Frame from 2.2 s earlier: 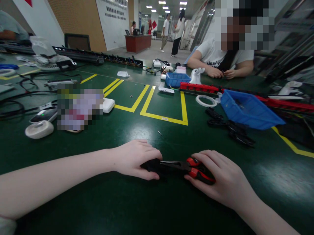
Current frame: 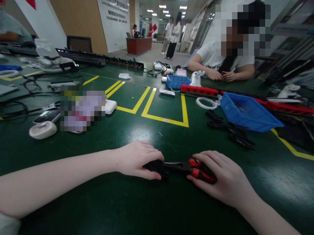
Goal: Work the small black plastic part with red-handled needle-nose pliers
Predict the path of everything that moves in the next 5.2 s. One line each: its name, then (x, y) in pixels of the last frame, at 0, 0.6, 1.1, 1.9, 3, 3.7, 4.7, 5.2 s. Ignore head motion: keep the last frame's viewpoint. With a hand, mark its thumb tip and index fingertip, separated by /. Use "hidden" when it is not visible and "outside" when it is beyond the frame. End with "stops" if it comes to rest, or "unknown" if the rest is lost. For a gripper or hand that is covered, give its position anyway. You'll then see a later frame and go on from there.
left hand: (160, 179)/(160, 164) (159, 175)/(165, 161) (155, 163)/(169, 160) (159, 181)/(170, 158) (159, 182)/(171, 153) (158, 183)/(170, 157) stops

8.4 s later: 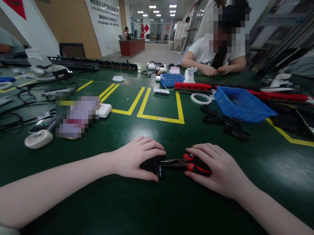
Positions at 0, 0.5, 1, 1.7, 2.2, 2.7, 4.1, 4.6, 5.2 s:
left hand: (157, 181)/(167, 155) (157, 180)/(166, 155) (157, 181)/(167, 155) (157, 180)/(167, 155) (157, 181)/(167, 156) (157, 180)/(167, 155) (156, 179)/(166, 156) (155, 174)/(165, 159) (157, 176)/(165, 156)

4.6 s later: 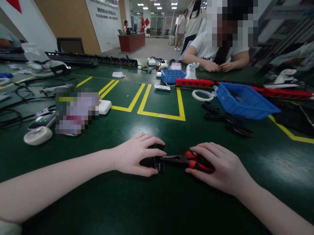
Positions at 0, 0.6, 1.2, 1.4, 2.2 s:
right hand: (188, 167)/(191, 151) (190, 164)/(192, 149) (191, 163)/(190, 148) (191, 161)/(191, 148) (189, 159)/(191, 146)

